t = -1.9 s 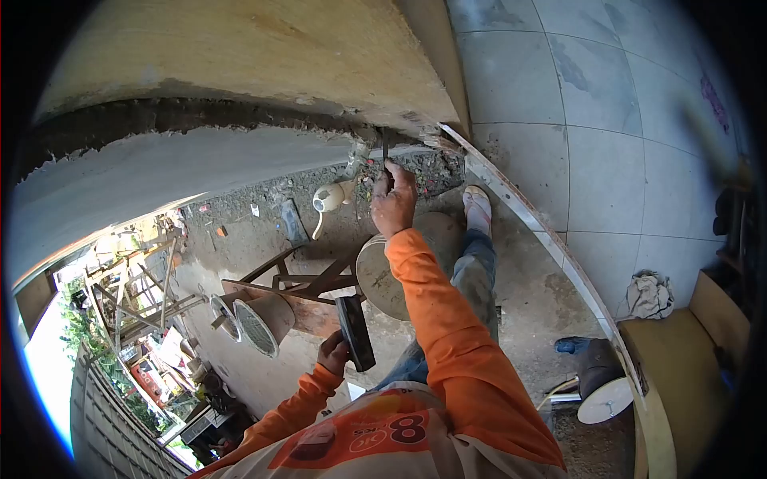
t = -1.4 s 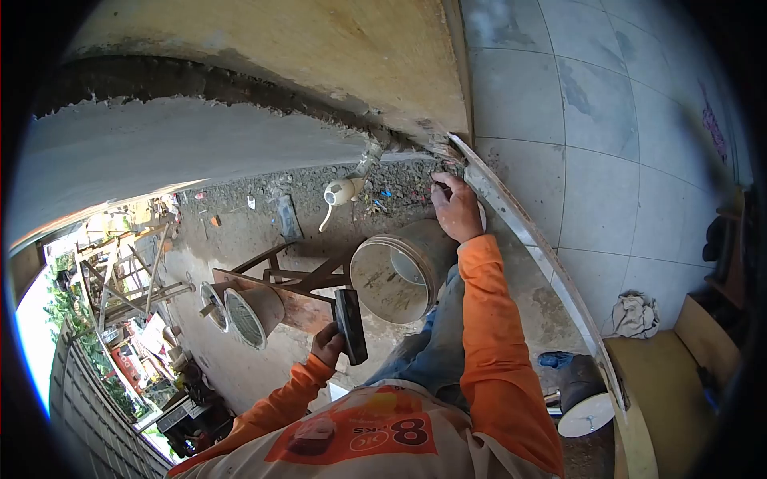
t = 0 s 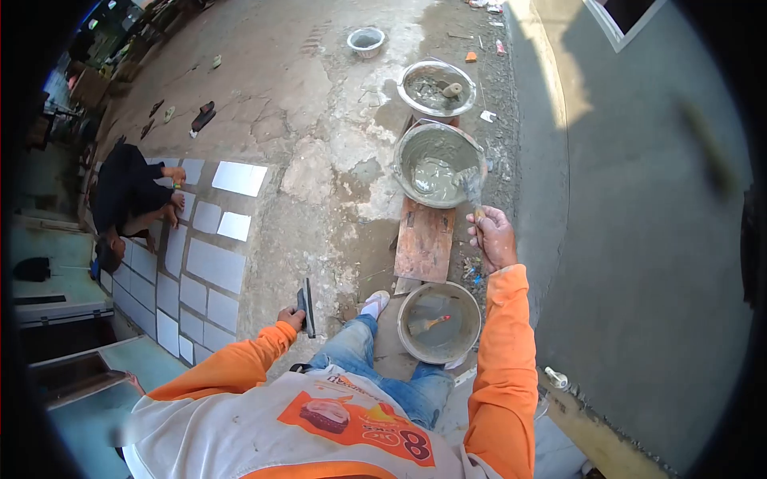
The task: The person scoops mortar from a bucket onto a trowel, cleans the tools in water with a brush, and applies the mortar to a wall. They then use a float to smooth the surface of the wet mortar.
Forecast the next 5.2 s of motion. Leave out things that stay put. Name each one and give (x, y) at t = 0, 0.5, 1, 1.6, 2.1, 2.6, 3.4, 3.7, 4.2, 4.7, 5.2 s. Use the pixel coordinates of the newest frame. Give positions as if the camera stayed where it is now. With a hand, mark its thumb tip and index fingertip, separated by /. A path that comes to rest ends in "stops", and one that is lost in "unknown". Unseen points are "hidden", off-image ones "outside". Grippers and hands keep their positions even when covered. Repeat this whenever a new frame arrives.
black rectangular plastering float: (307, 308) (304, 260) (324, 141) (294, 174) (328, 127) (415, 84) (432, 342) (467, 322) (504, 321) (528, 349) (514, 337)
putty knife with wooden handle: (475, 198) (471, 155) (429, 86) (419, 97) (419, 71) (429, 102) (429, 422) (441, 377) (468, 368) (531, 422) (515, 390)
left hand: (304, 308)/(306, 308) (299, 258)/(298, 263) (320, 140)/(322, 143) (292, 172)/(292, 175) (323, 126)/(326, 129) (402, 76)/(421, 84) (427, 309)/(435, 341) (462, 287)/(473, 317) (506, 292)/(510, 316) (527, 324)/(526, 344) (508, 327)/(525, 328)
right hand: (479, 210)/(478, 206) (479, 164)/(479, 166) (427, 84)/(426, 89) (415, 95)/(416, 101) (422, 73)/(421, 75) (427, 122)/(432, 97) (392, 418)/(421, 416) (432, 379)/(454, 375) (465, 387)/(474, 372) (520, 444)/(528, 438) (510, 409)/(511, 400)

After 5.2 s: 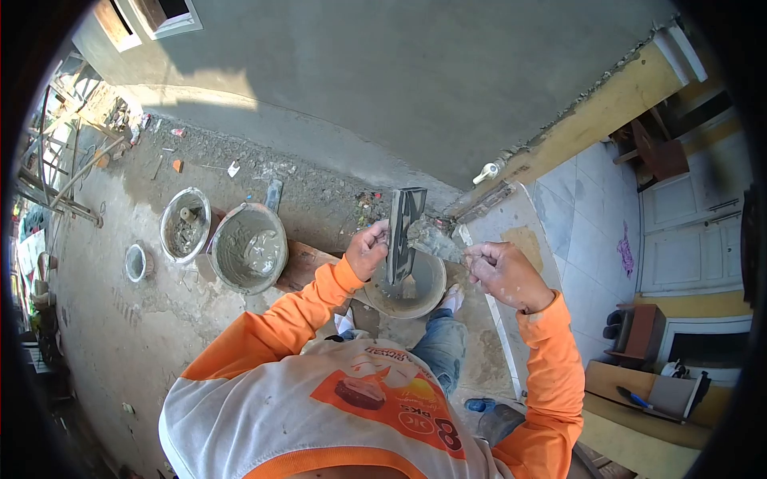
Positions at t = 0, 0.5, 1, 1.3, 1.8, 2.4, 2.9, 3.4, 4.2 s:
black rectangular plastering float: (404, 235) (386, 246) (416, 242) (438, 241) (447, 243) (498, 241) (499, 242) (481, 265) (520, 212)
putty knife with wooden handle: (453, 250) (467, 260) (504, 196) (504, 186) (496, 179) (509, 206) (492, 191) (499, 181) (549, 225)
left hand: (389, 242)/(399, 220) (372, 246)/(380, 234) (408, 239)/(414, 243) (434, 237)/(435, 244) (446, 236)/(442, 247) (501, 231)/(491, 243) (504, 235)/(494, 248) (483, 260)/(475, 269) (522, 209)/(511, 209)
right hand: (472, 261)/(466, 255) (484, 275)/(471, 265) (504, 199)/(504, 194) (501, 190)/(501, 187) (491, 186)/(493, 182) (509, 204)/(507, 198) (488, 189)/(493, 184) (495, 188)/(501, 181) (554, 237)/(554, 226)

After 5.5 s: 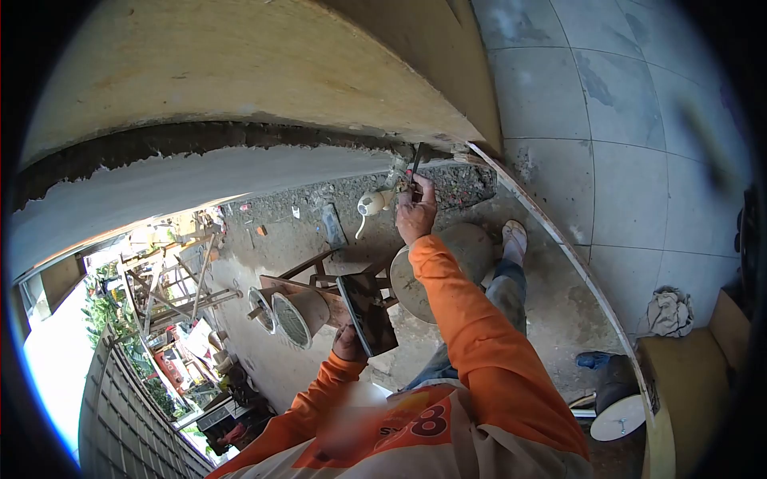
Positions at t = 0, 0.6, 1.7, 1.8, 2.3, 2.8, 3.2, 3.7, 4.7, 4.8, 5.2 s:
black rectangular plastering float: (367, 314) (370, 319) (366, 335) (366, 336) (367, 341) (368, 341) (373, 333) (364, 306) (369, 357) (370, 343) (392, 346)
putty knife with wooden handle: (413, 171) (443, 180) (432, 181) (430, 180) (421, 186) (448, 196) (437, 187) (407, 306) (413, 377) (410, 397) (457, 240)
left hand: (347, 324)/(369, 308) (352, 331)/(370, 314) (348, 346)/(367, 330) (347, 346)/(366, 328) (347, 354)/(368, 333) (350, 353)/(373, 336) (353, 341)/(376, 327) (349, 313)/(367, 298) (352, 365)/(368, 353) (356, 349)/(369, 339) (380, 347)/(392, 343)
right hand: (405, 187)/(411, 175) (443, 189)/(445, 180) (433, 170)/(431, 170) (431, 168)/(429, 168) (421, 174)/(428, 169) (448, 195)/(451, 187) (437, 184)/(443, 177) (433, 320)/(422, 310) (428, 383)/(416, 370) (434, 397)/(424, 385) (458, 243)/(459, 231)

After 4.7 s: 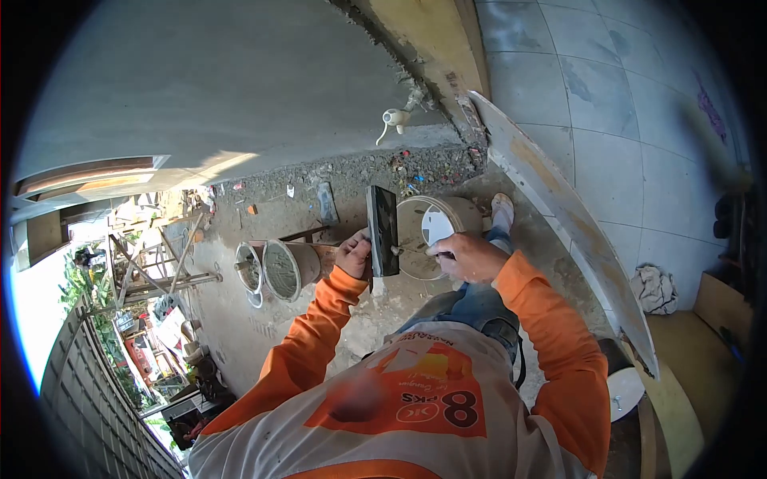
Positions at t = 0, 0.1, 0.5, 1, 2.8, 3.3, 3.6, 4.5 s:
black rectangular plastering float: (383, 231) (382, 229) (392, 269) (408, 305) hidden hidden hidden (426, 296)
putty knife with wooden handle: (427, 251) (423, 276) (459, 163) (420, 141) (412, 123) (403, 130) (396, 137) (452, 127)
left hand: (366, 237)/(381, 230) (368, 233)/(380, 228) (381, 267)/(392, 266) (399, 305)/(410, 305) unknown
right hand: (443, 256)/(430, 246) (450, 271)/(437, 265) (460, 164)/(460, 158) (423, 135)/(436, 130) (406, 122)/(424, 118) (399, 129)/(414, 122) (393, 142)/(402, 132) (456, 132)/(455, 122)

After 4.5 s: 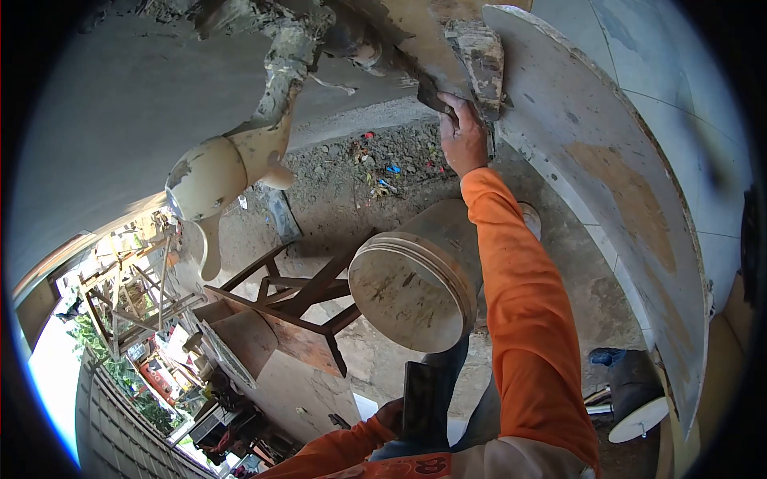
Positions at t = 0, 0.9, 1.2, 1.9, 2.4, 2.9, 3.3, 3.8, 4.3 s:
black rectangular plastering float: (421, 401) (380, 404) (374, 414) (251, 410) (243, 440) (271, 385) (343, 385) (368, 377) (373, 387)
putty knife with wooden handle: (439, 103) (381, 123) (346, 139) (327, 416) (301, 477) outside (445, 160) (414, 110) (438, 108)
left hand: (407, 398)/(425, 395) (360, 411)/(387, 399) (359, 419)/(379, 408) (234, 412)/(247, 400) (223, 446)/(241, 423) (260, 395)/(267, 377) (332, 392)/(341, 382) (355, 383)/(369, 376) (361, 395)/(374, 385)
right hand: (448, 112)/(445, 92) (379, 109)/(400, 103) (339, 120)/(363, 105) (357, 424)/(329, 415) outside/(308, 477) outside/(346, 469) (445, 153)/(450, 136) (401, 118)/(412, 104) (425, 125)/(433, 112)

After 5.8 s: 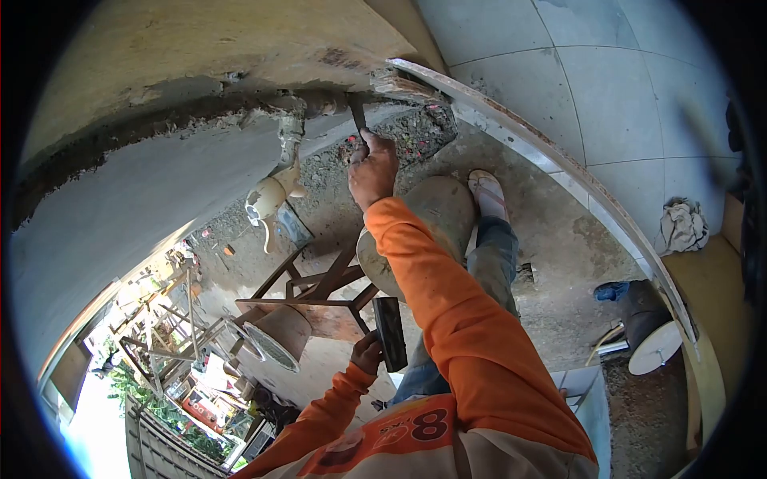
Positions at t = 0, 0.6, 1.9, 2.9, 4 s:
black rectangular plastering float: (389, 334) (391, 338) (390, 345) (382, 354) (281, 405)
putty knife with wooden handle: (360, 126) (387, 136) (360, 124) (338, 141) (279, 474)
left hand: (385, 341)/(391, 333) (382, 343)/(390, 336) (382, 354)/(391, 346) (373, 358)/(382, 350) (276, 412)/(280, 401)
right hand: (360, 146)/(363, 128) (380, 144)/(385, 132) (356, 136)/(359, 124) (325, 139)/(340, 128) outside/(291, 468)

